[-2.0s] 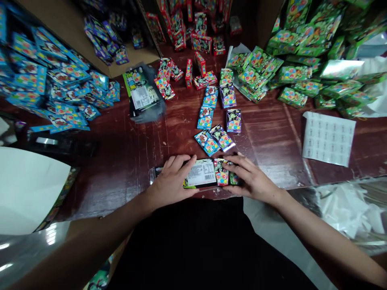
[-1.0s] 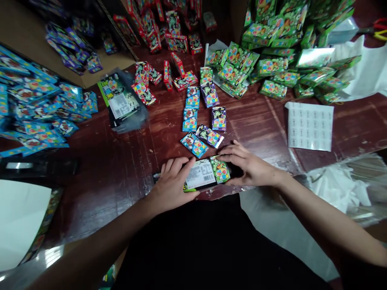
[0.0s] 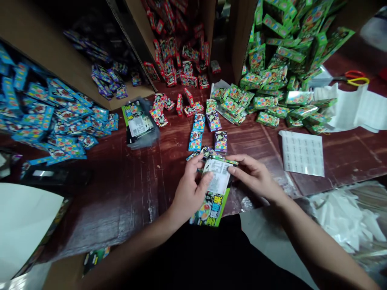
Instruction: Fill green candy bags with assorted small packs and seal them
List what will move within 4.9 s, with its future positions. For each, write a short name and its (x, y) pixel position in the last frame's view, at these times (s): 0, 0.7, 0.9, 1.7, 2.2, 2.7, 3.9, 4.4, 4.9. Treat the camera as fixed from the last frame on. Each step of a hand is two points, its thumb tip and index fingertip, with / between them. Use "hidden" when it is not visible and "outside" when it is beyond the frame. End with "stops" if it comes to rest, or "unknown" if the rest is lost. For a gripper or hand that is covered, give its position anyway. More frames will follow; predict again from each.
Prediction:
green candy bag: (212, 193) (209, 195) (214, 195) (226, 199) (239, 197) (244, 197) hidden hidden (265, 178)
white sticker sheet: (303, 153) (303, 153) (303, 153) (303, 153) (303, 153) (303, 153) (288, 132) (268, 136) (266, 148)
left hand: (214, 178)/(204, 158) (203, 165)/(203, 161) (209, 164)/(208, 163) (230, 165)/(228, 167) (245, 170)/(241, 168) (251, 170)/(247, 168) unknown
right hand: (231, 172)/(226, 160) (228, 172)/(230, 164) (231, 172)/(230, 168) (245, 170)/(241, 173) (260, 179)/(254, 177) (279, 171)/(274, 162) (271, 138)/(269, 137) (278, 140)/(273, 141) (308, 138)/(312, 113)

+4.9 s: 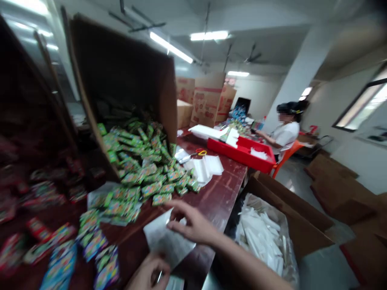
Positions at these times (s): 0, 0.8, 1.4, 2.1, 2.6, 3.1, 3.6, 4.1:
green candy bag: (175, 284) outside outside hidden outside outside outside outside
white sticker sheet: (169, 238) (178, 242) stops
left hand: (174, 268)/(170, 272) outside outside unknown
right hand: (169, 225)/(167, 203) outside/(118, 263) outside outside outside outside outside outside

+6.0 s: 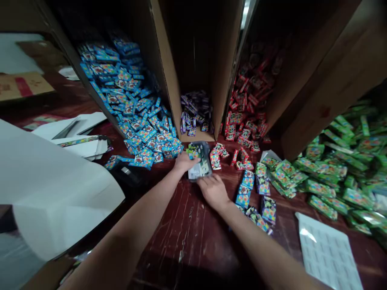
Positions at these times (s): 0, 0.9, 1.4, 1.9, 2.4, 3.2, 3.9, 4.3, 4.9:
green candy bag: (197, 161) (234, 240) (226, 233) (220, 230) (220, 218) (220, 218) (227, 218) (236, 224) (240, 230)
small blue candy pack: (242, 214) (242, 214) (242, 214) (242, 214) (242, 214) (255, 228) (268, 233) (273, 252) hidden
small purple candy pack: (259, 221) (259, 221) (259, 221) (259, 221) (259, 221) (271, 235) (289, 251) (292, 270) (278, 256)
right hand: (202, 184)/(200, 184) (261, 233)/(263, 233) (240, 223)/(239, 224) (229, 217)/(229, 218) (242, 194)/(241, 174) (271, 252)/(268, 216) (278, 260)/(287, 228) (280, 276)/(285, 244) (286, 276)/(276, 238)

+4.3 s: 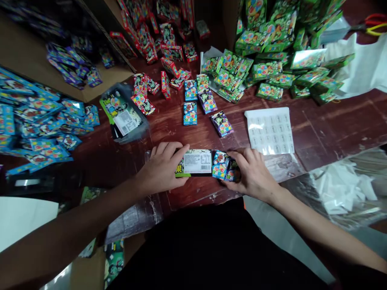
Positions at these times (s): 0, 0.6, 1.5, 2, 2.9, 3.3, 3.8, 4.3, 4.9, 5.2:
green candy bag: (183, 163) (188, 165) (188, 163) (188, 163) (188, 163) (188, 163) (188, 163) (188, 163) (190, 171) (189, 172)
small purple candy pack: (233, 169) (220, 166) hidden hidden hidden hidden hidden hidden hidden hidden
small red candy pack: (143, 104) (143, 104) (143, 104) (147, 92) (248, 175) (245, 156) (243, 165) (244, 169) (229, 172) (228, 175)
small green candy pack: (227, 81) (227, 81) (227, 81) (225, 71) (233, 69) (268, 158) (271, 163) (260, 171) (244, 175) (243, 176)
left hand: (186, 175)/(190, 148) (188, 177)/(195, 149) (179, 147)/(174, 118) (158, 100)/(142, 75) (254, 182)/(246, 165) (250, 183)/(257, 151) (246, 177)/(254, 149) (244, 186)/(251, 146) (199, 184)/(208, 157) (195, 186)/(205, 158)
right hand: (224, 179)/(227, 153) (227, 178)/(215, 155) (232, 148)/(237, 114) (240, 76)/(226, 58) (238, 73)/(227, 71) (279, 160)/(266, 146) (271, 174)/(279, 146) (263, 193)/(264, 163) (237, 190)/(234, 161) (237, 194)/(229, 163)

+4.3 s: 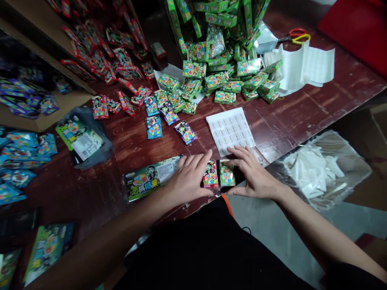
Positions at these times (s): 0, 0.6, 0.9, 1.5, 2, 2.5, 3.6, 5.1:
green candy bag: (155, 178) (155, 187) (154, 188) (158, 185) (163, 183) (169, 172) (177, 191) (194, 174)
small red candy pack: (210, 174) (196, 179) (195, 183) (192, 178) hidden hidden hidden hidden
small green candy pack: (227, 173) (210, 180) (209, 181) (205, 175) (197, 175) (191, 152) hidden hidden
left hand: (212, 191)/(210, 151) (166, 198)/(171, 170) (163, 201)/(168, 171) (170, 197)/(174, 170) (172, 194)/(175, 167) (183, 183)/(167, 153) (164, 162)/(165, 159) (220, 129)/(221, 109)
right hand: (229, 194)/(225, 165) (203, 197)/(193, 169) (203, 201)/(189, 172) (206, 197)/(192, 163) (203, 188)/(190, 165) (194, 182)/(192, 149) (189, 164)/(188, 159) (232, 119)/(231, 110)

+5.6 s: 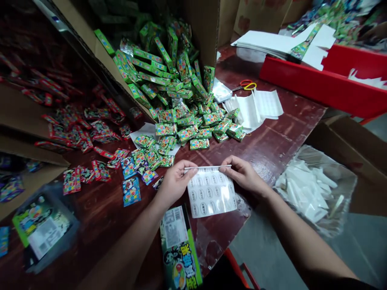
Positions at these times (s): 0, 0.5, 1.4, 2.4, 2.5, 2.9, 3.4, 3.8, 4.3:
green candy bag: (180, 248) (180, 248) (180, 248) outside outside outside (161, 261) outside outside
white sticker sheet: (211, 191) (210, 183) (212, 183) (203, 201) stops
left hand: (200, 170)/(196, 168) (201, 170)/(196, 168) (217, 192)/(218, 185) (163, 253)/(167, 244) (162, 255)/(166, 245) (138, 275)/(140, 245) (140, 284)/(134, 263) (149, 280)/(150, 259) (153, 259)/(157, 257)
right hand: (222, 168)/(223, 170) (221, 167)/(224, 171) (221, 172)/(215, 157) (165, 252)/(157, 211) (167, 251)/(152, 217) (169, 258)/(159, 222) (162, 247)/(182, 200) (171, 262)/(173, 223) (172, 257)/(174, 214)

